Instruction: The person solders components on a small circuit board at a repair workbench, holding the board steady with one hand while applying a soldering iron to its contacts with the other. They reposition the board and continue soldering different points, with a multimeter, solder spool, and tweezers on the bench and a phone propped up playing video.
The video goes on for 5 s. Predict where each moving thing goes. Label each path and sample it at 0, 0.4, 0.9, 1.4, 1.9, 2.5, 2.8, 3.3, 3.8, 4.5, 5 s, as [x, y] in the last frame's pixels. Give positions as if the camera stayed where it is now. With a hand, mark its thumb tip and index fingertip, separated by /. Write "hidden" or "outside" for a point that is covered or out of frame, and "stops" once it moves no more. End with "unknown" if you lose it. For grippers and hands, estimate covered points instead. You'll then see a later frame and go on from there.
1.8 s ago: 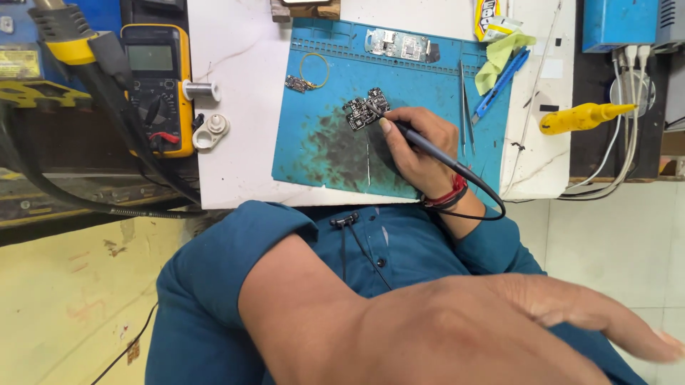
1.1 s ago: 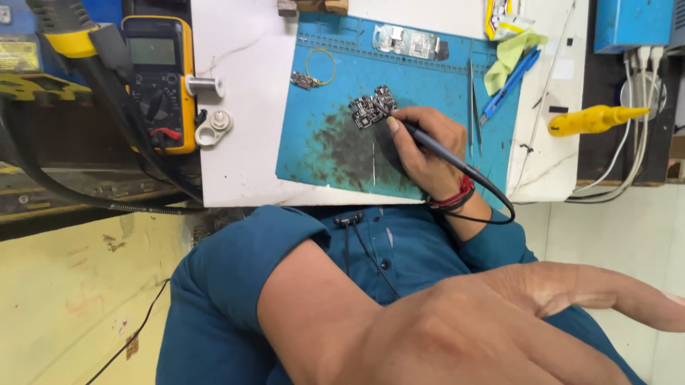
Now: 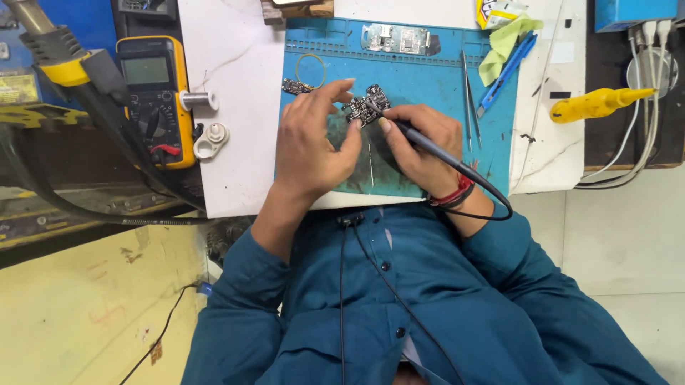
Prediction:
soldering iron with gray handle: [428, 147] [423, 145] [420, 146] [418, 148] [418, 147] [402, 141] [411, 138] [421, 148] stops
small black circuit board: [367, 106] [362, 106] [360, 108] [358, 108] stops
left hand: [361, 126]/[354, 80] [352, 132]/[337, 81] [349, 132]/[336, 84] [347, 134]/[336, 86] [347, 134]/[336, 85] [343, 133]/[339, 97] [340, 127]/[337, 93] [359, 139]/[338, 89] stops
right hand: [386, 122]/[390, 113] [376, 121]/[382, 113] [374, 123]/[379, 115] [373, 123]/[377, 115] [374, 123]/[376, 116] [372, 119]/[376, 95] [379, 116]/[384, 95] [383, 126]/[387, 126] [376, 126]/[381, 124] stops

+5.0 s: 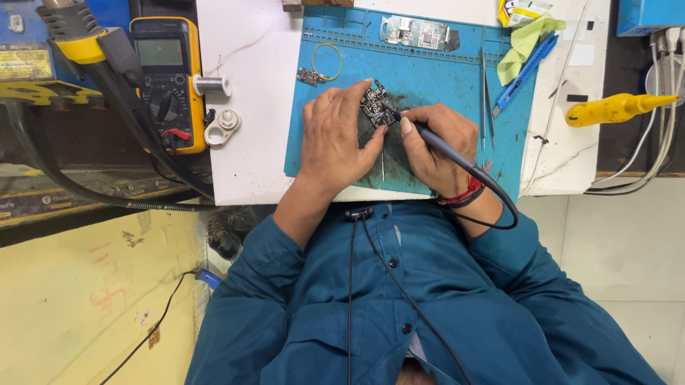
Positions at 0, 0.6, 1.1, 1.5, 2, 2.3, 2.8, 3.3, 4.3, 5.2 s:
soldering iron with gray handle: [442, 147] [441, 147] [443, 146] [450, 134] [457, 139] [450, 142] [444, 145] [444, 147] [453, 138] [444, 143]
right hand: [405, 120]/[407, 117] [404, 119]/[407, 116] [407, 123]/[409, 120] [413, 108]/[428, 97] [418, 118]/[420, 118] [409, 121]/[413, 121] [404, 122]/[409, 121] [404, 124]/[408, 122] [412, 117]/[415, 120] [403, 121]/[408, 121]

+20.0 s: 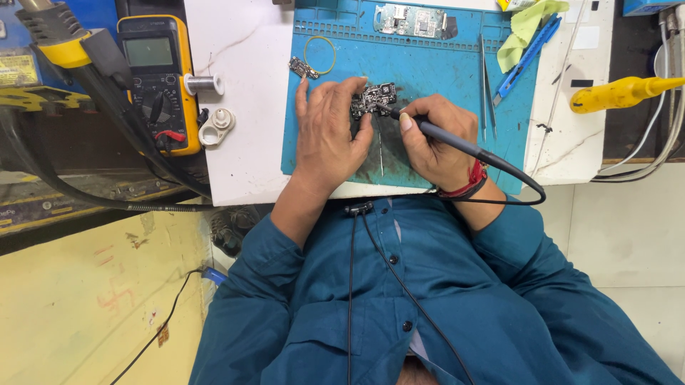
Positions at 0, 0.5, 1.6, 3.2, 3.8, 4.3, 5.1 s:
soldering iron with gray handle: [445, 137] [445, 137] [447, 136] [448, 135] [448, 135] [449, 136] [424, 139]
right hand: [404, 113]/[409, 113] [404, 113]/[409, 113] [405, 113]/[410, 111] [406, 112]/[411, 110] [406, 111]/[411, 111] [405, 112]/[411, 112] [398, 109]/[404, 83]

